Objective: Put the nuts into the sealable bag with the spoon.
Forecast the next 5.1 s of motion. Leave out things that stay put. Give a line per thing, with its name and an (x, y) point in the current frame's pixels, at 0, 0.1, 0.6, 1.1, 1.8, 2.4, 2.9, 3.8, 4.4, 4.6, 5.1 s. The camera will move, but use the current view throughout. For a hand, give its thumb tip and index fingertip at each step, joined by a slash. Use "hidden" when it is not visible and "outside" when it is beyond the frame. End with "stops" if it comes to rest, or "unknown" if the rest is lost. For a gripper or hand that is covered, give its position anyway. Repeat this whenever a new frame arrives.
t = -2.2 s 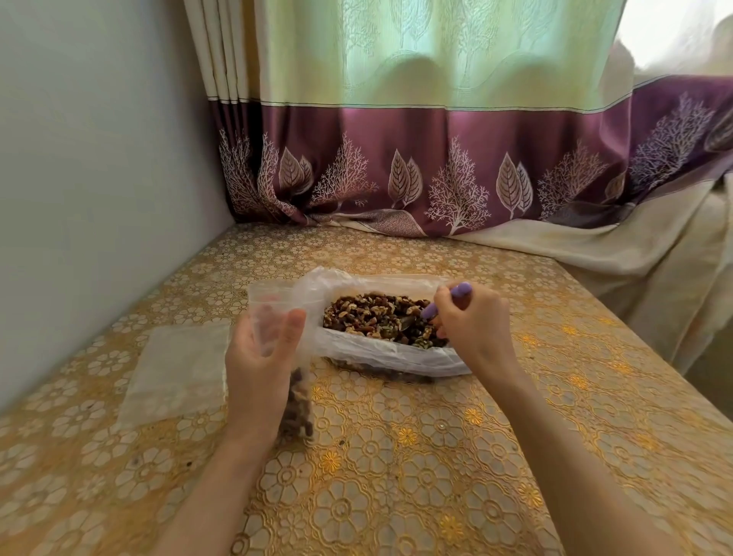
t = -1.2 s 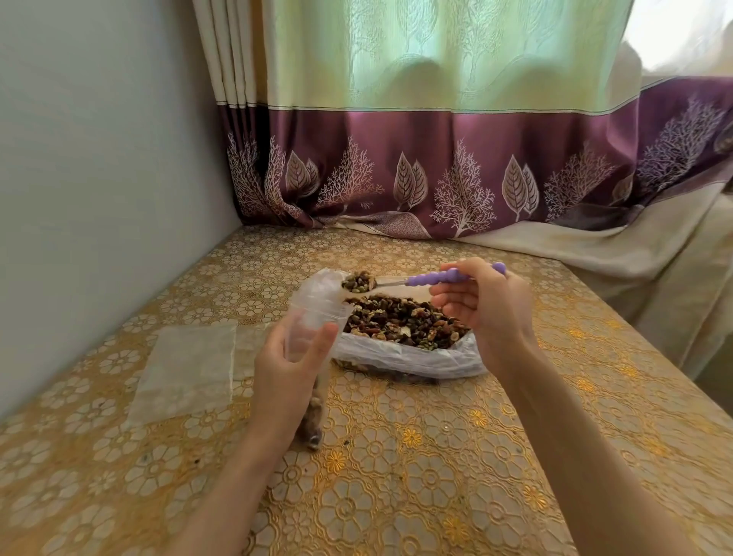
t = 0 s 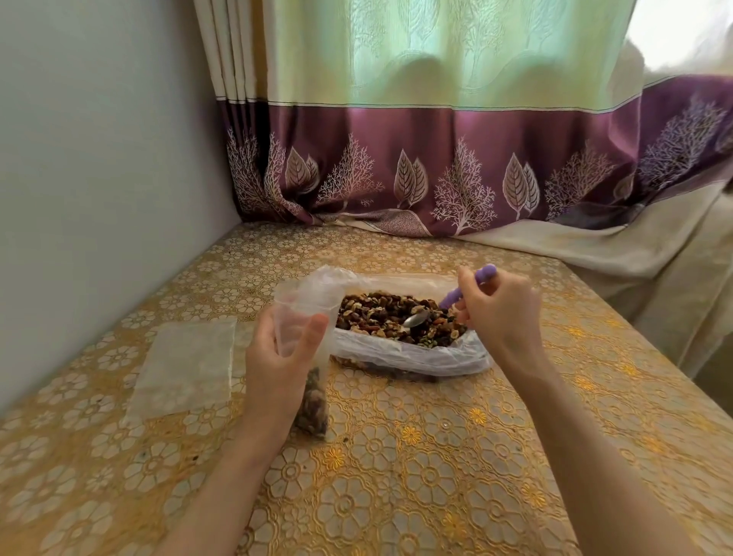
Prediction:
metal spoon with purple handle: (447, 302) (446, 306) (422, 316) (430, 312) (400, 268) (400, 264) (447, 311) (450, 310) (438, 277) (416, 261) (384, 276)
right hand: (462, 268)/(454, 294) (463, 276)/(450, 303) (441, 304)/(423, 316) (455, 309)/(444, 311) (442, 252)/(423, 270) (438, 241)/(421, 252) (477, 293)/(457, 313) (473, 300)/(455, 309) (467, 270)/(452, 279) (454, 245)/(438, 263) (423, 256)/(404, 261)

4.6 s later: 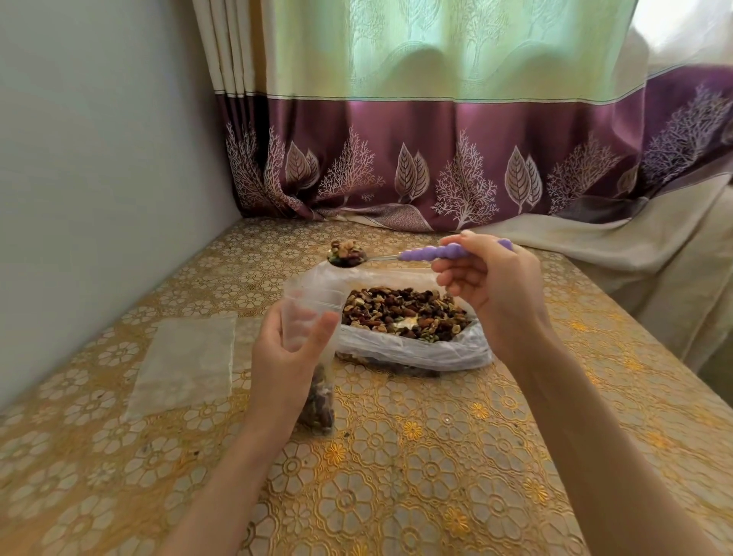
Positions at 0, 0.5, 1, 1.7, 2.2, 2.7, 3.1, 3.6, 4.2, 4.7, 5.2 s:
metal spoon with purple handle: (417, 254) (385, 270) (448, 299) (427, 306) (434, 282) (387, 267) (387, 266) (453, 292) (455, 291) (447, 312) (455, 308)
left hand: (335, 317)/(323, 305) (332, 315)/(320, 306) (329, 313)/(318, 302) (329, 314)/(316, 303) (331, 315)/(318, 305) (332, 314)/(316, 302) (331, 315)/(314, 301) (330, 314)/(311, 293) (330, 314)/(316, 303) (328, 315)/(315, 302) (335, 320)/(304, 289)
right hand: (455, 238)/(439, 256) (424, 250)/(405, 254) (469, 263)/(463, 287) (446, 291)/(427, 303) (466, 274)/(455, 282) (434, 239)/(418, 254) (429, 241)/(413, 247) (479, 253)/(470, 273) (485, 261)/(472, 276) (478, 284)/(463, 304) (495, 284)/(480, 299)

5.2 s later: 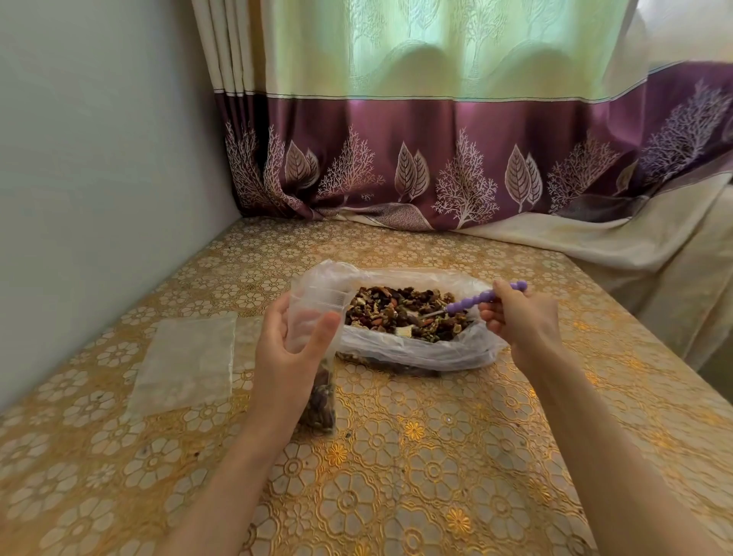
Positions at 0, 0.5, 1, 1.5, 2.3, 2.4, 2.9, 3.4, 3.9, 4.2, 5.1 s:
metal spoon with purple handle: (456, 307) (424, 266) (380, 267) (455, 282) (433, 312) (440, 308) (442, 267) (387, 271) (452, 277) (455, 298) (435, 299)
left hand: (337, 320)/(305, 288) (343, 322)/(316, 292) (338, 317)/(316, 301) (346, 319)/(310, 292) (342, 325)/(313, 295) (342, 324)/(323, 299) (344, 327)/(330, 308) (343, 329)/(319, 311) (341, 328)/(314, 302) stops
right hand: (496, 283)/(482, 298) (478, 231)/(458, 255) (428, 235)/(410, 251) (493, 248)/(478, 265) (465, 298)/(448, 308) (474, 296)/(457, 305) (492, 245)/(471, 261) (428, 242)/(414, 257) (489, 242)/(473, 262) (477, 261)/(466, 281) (470, 294)/(453, 298)

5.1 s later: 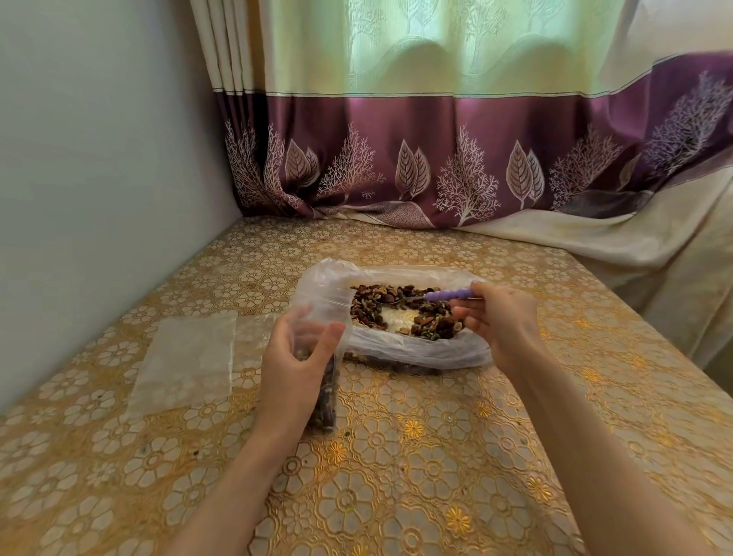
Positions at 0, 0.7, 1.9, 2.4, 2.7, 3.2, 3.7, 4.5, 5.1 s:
metal spoon with purple handle: (435, 297) (389, 271) (407, 306) (416, 303) (426, 279) (389, 273) (419, 257) (452, 306) (440, 314)
clear sealable bag with nuts: (316, 354) (314, 355) (314, 356) (313, 355) (313, 355) (313, 355) (309, 354) (300, 348) (301, 348)
left hand: (339, 325)/(316, 300) (342, 326)/(316, 308) (335, 322)/(309, 301) (336, 324)/(310, 302) (335, 323)/(308, 300) (334, 322)/(310, 304) (330, 318)/(307, 307) (321, 316)/(296, 299) (321, 313)/(303, 305)
right hand: (471, 292)/(453, 295) (428, 244)/(416, 261) (426, 295)/(410, 307) (447, 300)/(432, 304) (463, 273)/(446, 281) (431, 249)/(416, 260) (461, 244)/(445, 254) (483, 275)/(468, 295) (474, 291)/(458, 308)

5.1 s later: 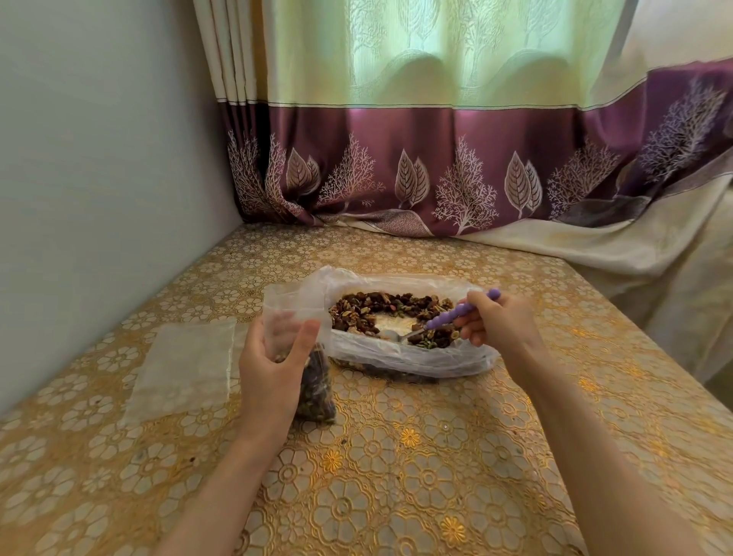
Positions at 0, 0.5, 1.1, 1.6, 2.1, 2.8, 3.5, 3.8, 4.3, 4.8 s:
metal spoon with purple handle: (438, 322) (428, 321) (425, 302) (384, 276) (428, 275) (413, 317) (423, 310) (429, 288) (384, 278) (423, 266)
left hand: (318, 321)/(301, 312) (337, 337)/(303, 306) (339, 343)/(308, 316) stops
right hand: (470, 300)/(455, 317) (464, 305)/(450, 318) (465, 287)/(449, 299) (431, 245)/(411, 269) (467, 250)/(449, 268) (442, 296)/(425, 315) (457, 302)/(439, 309) (465, 278)/(449, 288) (426, 255)/(411, 271) (463, 245)/(445, 265)

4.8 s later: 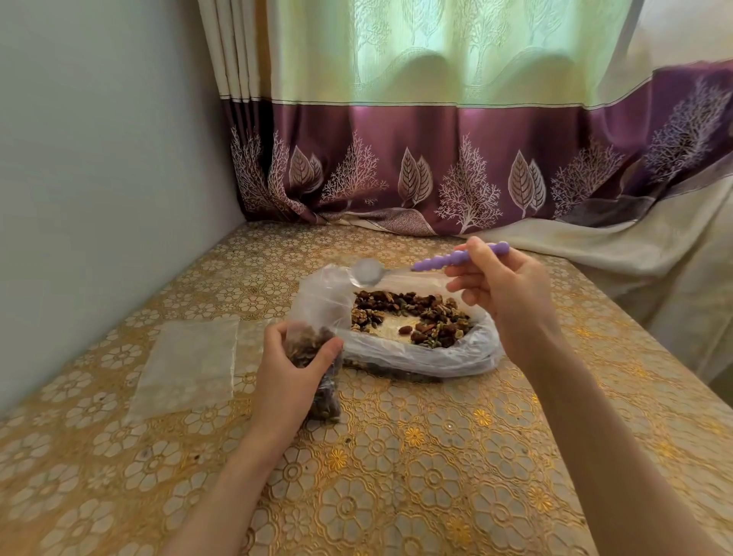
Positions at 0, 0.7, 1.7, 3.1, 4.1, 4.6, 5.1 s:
metal spoon with purple handle: (428, 265) (435, 319) (433, 287) (440, 304) (412, 316) (421, 279) (375, 282)
clear sealable bag with nuts: (317, 351) (317, 350) (317, 350) (299, 346) (308, 346) stops
left hand: (341, 342)/(308, 325) (341, 342)/(308, 326) (340, 339)/(309, 325) (323, 328)/(297, 309) (334, 337)/(306, 313) (337, 346)/(303, 314) (337, 345)/(304, 317)
right hand: (469, 243)/(451, 263) (467, 290)/(453, 311) (479, 270)/(460, 285) (463, 278)/(451, 297) (446, 300)/(428, 314) (467, 263)/(448, 278) (414, 255)/(400, 272)

